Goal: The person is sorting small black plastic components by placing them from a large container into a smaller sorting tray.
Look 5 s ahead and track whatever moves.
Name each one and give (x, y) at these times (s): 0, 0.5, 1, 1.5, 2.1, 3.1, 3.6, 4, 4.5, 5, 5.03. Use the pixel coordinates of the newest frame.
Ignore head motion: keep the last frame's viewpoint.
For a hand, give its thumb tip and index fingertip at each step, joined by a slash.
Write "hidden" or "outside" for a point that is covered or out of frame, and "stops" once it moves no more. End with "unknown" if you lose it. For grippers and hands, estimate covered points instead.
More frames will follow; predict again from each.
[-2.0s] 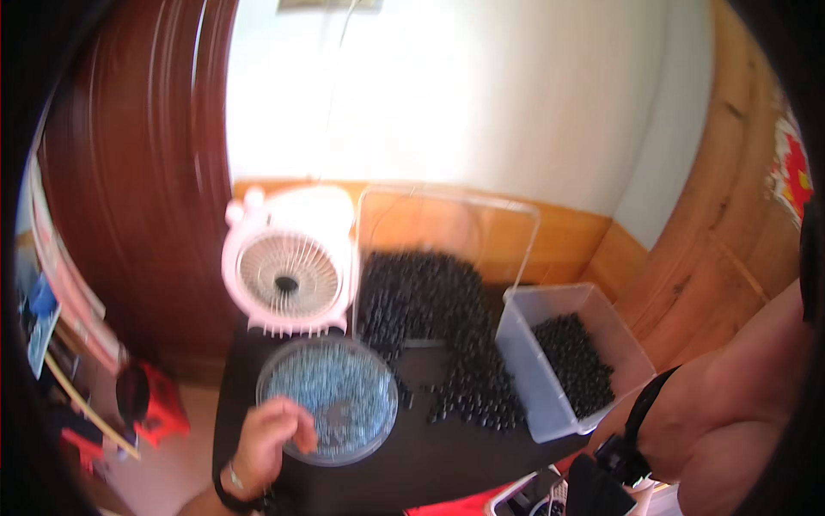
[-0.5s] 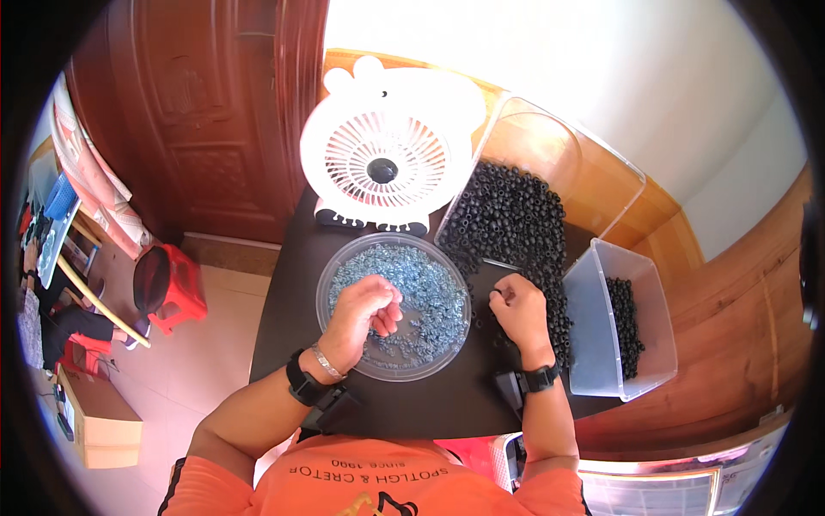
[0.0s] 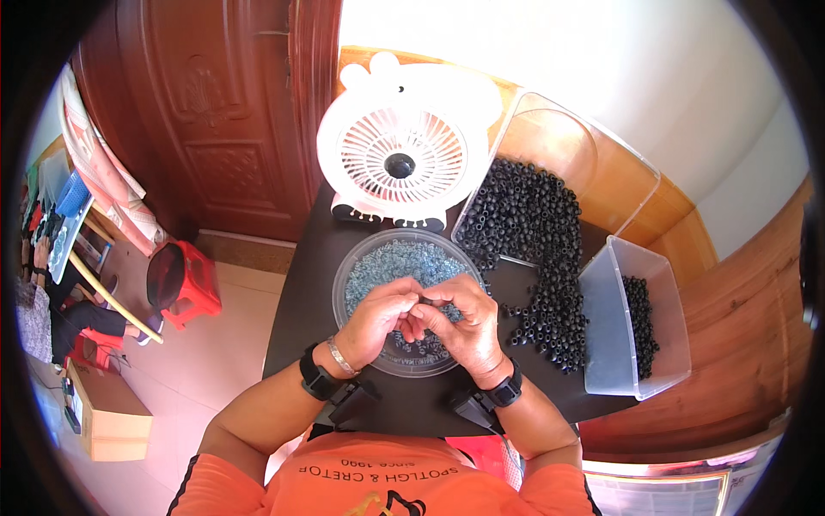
black plastic cap: (420, 299) (422, 305) (392, 269) (389, 271) (397, 275) (410, 292) (422, 300) (420, 303) (417, 304) (415, 297) (415, 296)
left hand: (410, 294)/(426, 302) (413, 301)/(426, 309) (385, 267)/(397, 285) (378, 267)/(390, 283) (388, 274)/(397, 287) (401, 289)/(410, 302) (418, 299)/(425, 308) (413, 303)/(425, 310) (409, 299)/(416, 312) (405, 294)/(412, 307) (405, 293)/(411, 307)
right hand: (418, 311)/(427, 295) (421, 318)/(429, 299) (431, 318)/(430, 312) (425, 316)/(423, 311) (433, 311)/(429, 306) (431, 302)/(425, 298) (444, 298)/(446, 290) (435, 307)/(435, 299) (475, 280)/(484, 280) (519, 282)/(527, 283) (520, 284)/(527, 284)

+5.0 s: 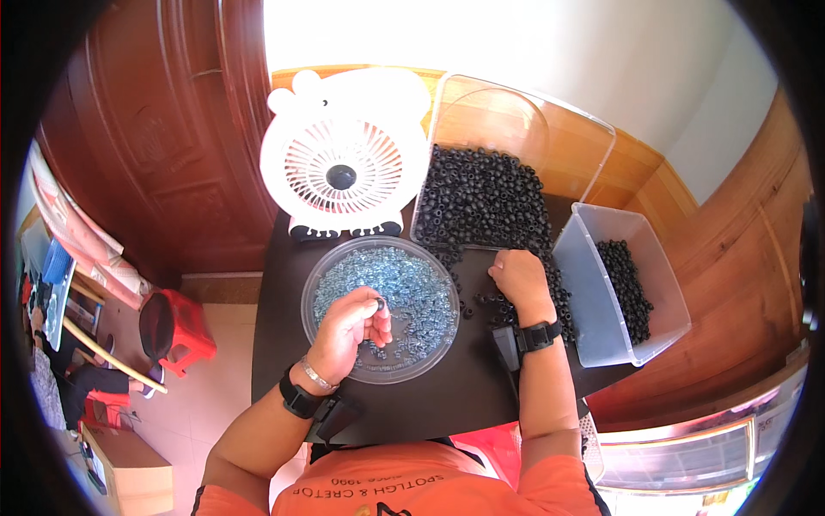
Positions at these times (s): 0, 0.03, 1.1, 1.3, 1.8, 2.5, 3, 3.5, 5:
black plastic cap: (380, 303) (380, 302) (397, 314) stops
left hand: (369, 302)/(379, 314) (369, 301)/(379, 313) (389, 312)/(403, 320) (389, 313)/(401, 322) (387, 310)/(401, 319) (379, 308)/(403, 307) (386, 312)/(404, 319) (388, 312)/(404, 321) (384, 314)/(403, 311)
right hand: (493, 269)/(501, 268) (493, 270)/(501, 269) (408, 299)/(398, 291) (411, 301)/(402, 294) (405, 310)/(398, 300) (390, 325)/(390, 298) (403, 311)/(396, 303) (406, 308)/(400, 300) (393, 322)/(396, 304)

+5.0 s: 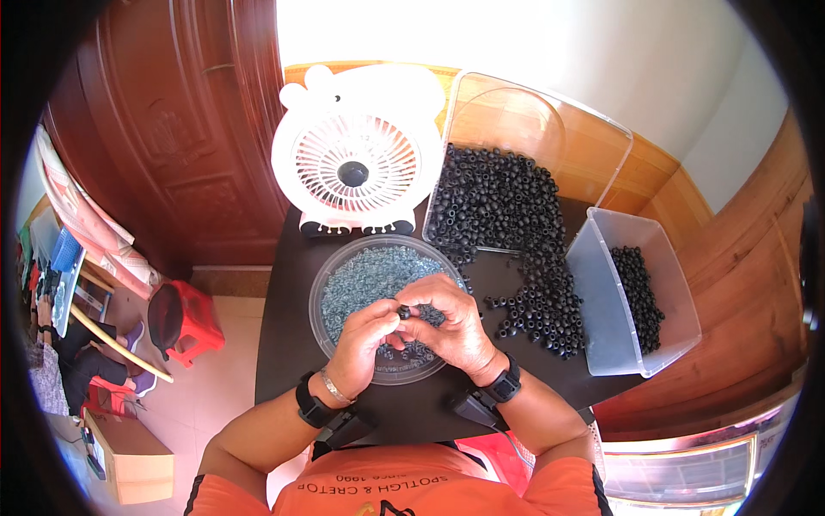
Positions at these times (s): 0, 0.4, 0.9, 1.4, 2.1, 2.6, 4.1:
black plastic cap: hidden hidden hidden hidden hidden (429, 302) (377, 290)
left hand: (392, 315)/(411, 311) (388, 311)/(399, 317) (392, 312)/(404, 321) (393, 314)/(404, 323) (392, 312)/(404, 321) (397, 314)/(413, 316) (367, 288)/(378, 295)
right hand: (401, 323)/(404, 304) (589, 227)/(607, 219) (483, 262)/(474, 241) (518, 254)/(514, 248) (486, 284)/(485, 275) (432, 312)/(426, 289) (413, 350)/(413, 345)

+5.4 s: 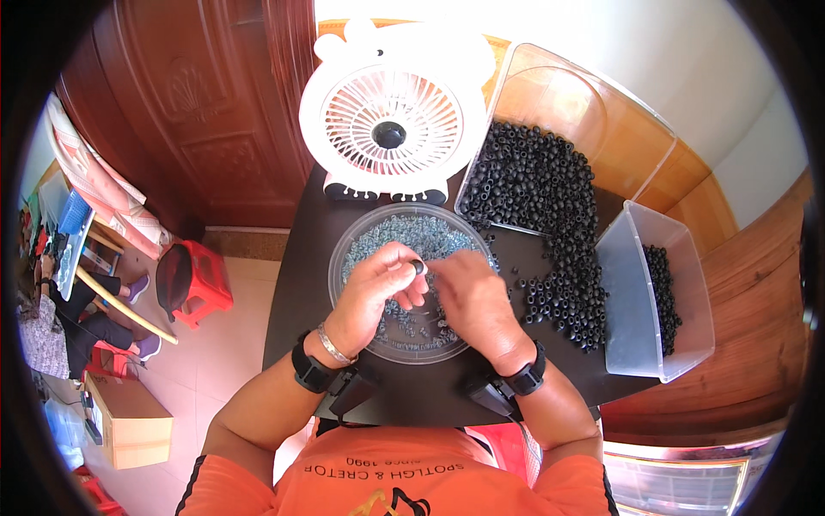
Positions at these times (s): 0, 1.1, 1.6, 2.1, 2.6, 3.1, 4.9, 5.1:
black plastic cap: (418, 267) (424, 287) (414, 279) (429, 282) (442, 284) (456, 286) (438, 289) (438, 291)
left hand: (409, 264)/(420, 270) (422, 286)/(432, 292) (404, 279)/(414, 287) (431, 269)/(436, 282) (448, 286)/(455, 295) (445, 292)/(456, 295) (436, 294)/(438, 294) (438, 294)/(439, 298)
right hand: (446, 282)/(437, 274) (435, 290)/(438, 284) (546, 246)/(545, 247) (544, 237)/(546, 237) (459, 275)/(461, 273) (454, 273)/(450, 270) (454, 284)/(448, 284) (453, 286)/(447, 288)

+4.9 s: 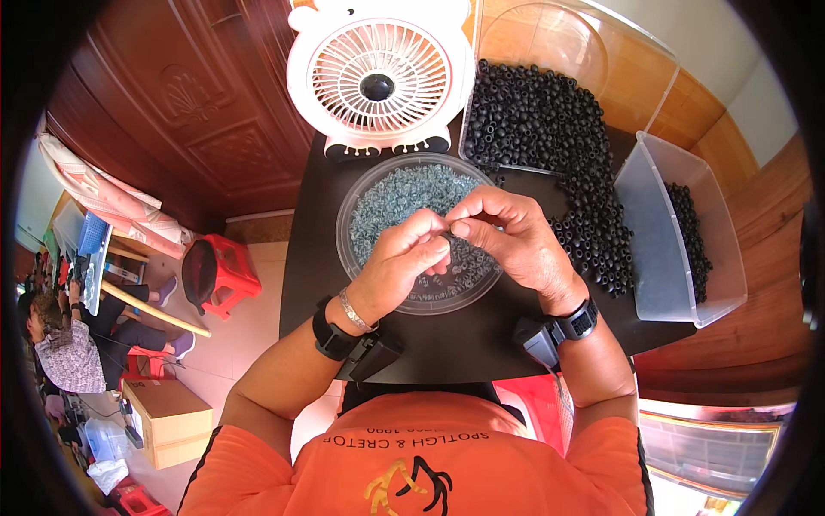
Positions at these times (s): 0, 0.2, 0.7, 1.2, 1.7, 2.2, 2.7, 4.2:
black plastic cap: (445, 233) (445, 235) (441, 230) (431, 221) (442, 234) (443, 233) hidden (448, 235)
left hand: (443, 239)/(448, 241) (446, 240)/(449, 245) (436, 231)/(445, 240) (424, 222)/(433, 229) (432, 234)/(458, 239) (433, 234)/(453, 239) (424, 236)/(446, 246) (436, 235)/(450, 236)
right hand: (459, 225)/(453, 226) (458, 227)/(453, 230) (448, 222)/(449, 222) (436, 243)/(441, 217) (443, 247)/(450, 218) (442, 248)/(446, 218) (438, 251)/(438, 235) (453, 248)/(444, 223)

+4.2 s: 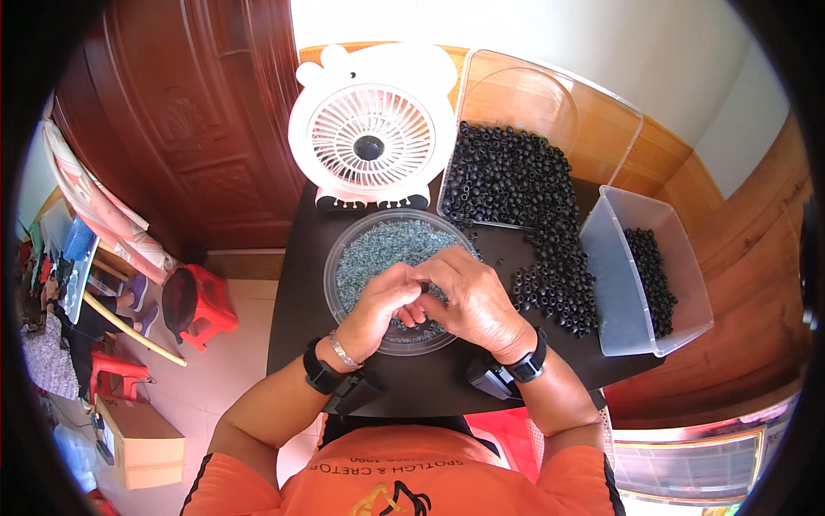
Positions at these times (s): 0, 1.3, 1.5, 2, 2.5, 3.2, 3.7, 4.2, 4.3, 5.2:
black plastic cap: (424, 285) (420, 290) (420, 291) (401, 268) (377, 247) stops
left hand: (414, 284)/(426, 285) (415, 282)/(417, 296) (414, 285)/(419, 296) (394, 261)/(401, 274) (367, 241)/(382, 252) (366, 240)/(380, 253) (365, 238)/(379, 253) (362, 241)/(376, 254) (366, 241)/(379, 255) (371, 243)/(383, 256)
right hand: (429, 296)/(421, 275) (430, 294)/(426, 284) (429, 295)/(423, 284) (460, 272)/(452, 263) (417, 301)/(410, 296) (420, 304)/(414, 301) (398, 311)/(398, 311) (409, 313)/(401, 312) (412, 314)/(405, 313) (418, 298)/(411, 291)

